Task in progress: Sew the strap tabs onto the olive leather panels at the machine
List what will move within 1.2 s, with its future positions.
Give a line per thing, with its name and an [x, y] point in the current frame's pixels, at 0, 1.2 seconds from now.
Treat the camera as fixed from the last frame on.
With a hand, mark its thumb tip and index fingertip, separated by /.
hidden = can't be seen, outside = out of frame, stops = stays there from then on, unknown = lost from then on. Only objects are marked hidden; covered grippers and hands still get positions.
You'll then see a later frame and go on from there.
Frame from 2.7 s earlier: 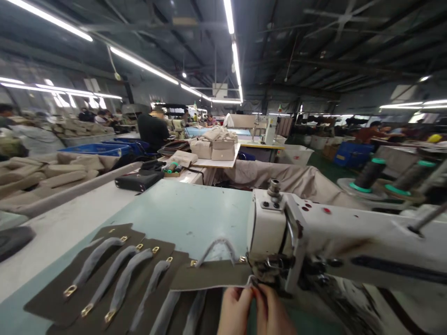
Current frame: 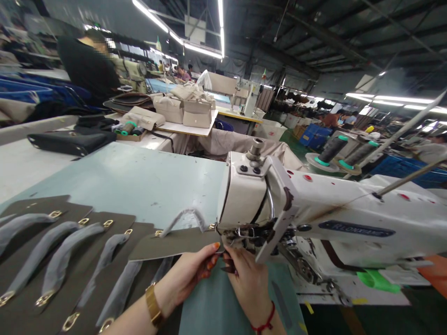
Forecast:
small dark thread snips: [228, 266] [221, 305]
left hand: [218, 244]/[217, 257] [217, 241]/[206, 264]
right hand: [232, 259]/[223, 249] [227, 301]/[218, 288]

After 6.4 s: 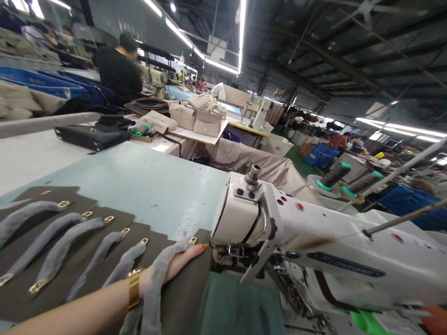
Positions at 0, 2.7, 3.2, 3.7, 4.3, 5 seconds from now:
olive leather panel with wrapped handle: hidden [139, 321] [198, 234] [202, 227] [201, 237] [199, 228]
small dark thread snips: hidden outside [210, 295] [216, 277] [219, 279] [217, 281]

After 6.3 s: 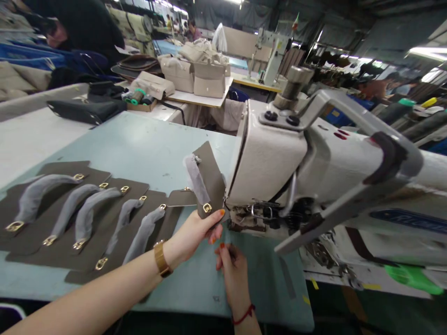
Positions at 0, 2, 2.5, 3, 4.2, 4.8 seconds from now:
olive leather panel with wrapped handle: [183, 198] [182, 218] [187, 218] [190, 214] [183, 233] [180, 229]
small dark thread snips: [231, 253] [223, 234] [213, 231] [243, 254] [242, 245] [242, 244]
right hand: [223, 244]/[218, 256] [222, 237]/[224, 232] [213, 232]/[214, 228] [238, 244]/[230, 245] [234, 232]/[230, 251] [233, 231]/[226, 246]

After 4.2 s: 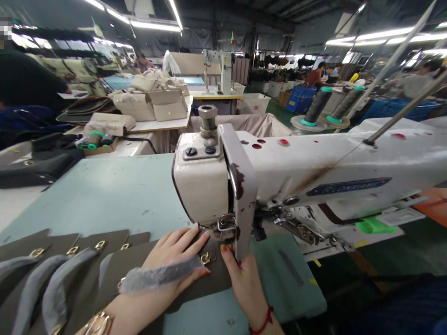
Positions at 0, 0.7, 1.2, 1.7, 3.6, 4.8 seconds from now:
olive leather panel with wrapped handle: [168, 270] [166, 266] [170, 257] hidden [176, 245] [169, 257]
small dark thread snips: [235, 256] [236, 254] [235, 269] [238, 268] [233, 245] [235, 269]
left hand: [207, 268]/[209, 237] [207, 263]/[209, 241] [208, 255]/[210, 238] unknown
right hand: [224, 246]/[226, 267] [224, 245]/[222, 263] [222, 260]/[217, 276] [225, 259]/[222, 291] [220, 235]/[223, 263] [222, 260]/[217, 278]

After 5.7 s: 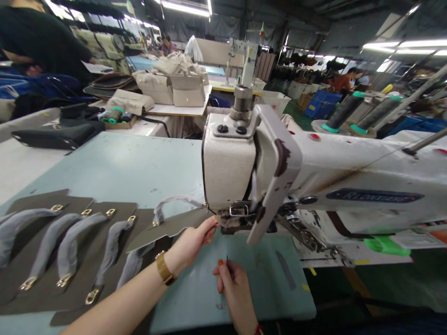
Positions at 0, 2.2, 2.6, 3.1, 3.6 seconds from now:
olive leather panel with wrapped handle: [170, 229] [188, 285] [222, 283] [219, 292] [218, 296]
small dark thread snips: [229, 268] [225, 240] [232, 257] [242, 281] [240, 288]
left hand: [215, 217]/[211, 236] [222, 220]/[223, 217] [217, 218]/[222, 216] [210, 258]/[214, 241] [216, 256]/[225, 252]
right hand: [221, 259]/[214, 275] [212, 231]/[207, 244] [221, 239]/[216, 243] [226, 273]/[220, 282] [223, 277]/[222, 293]

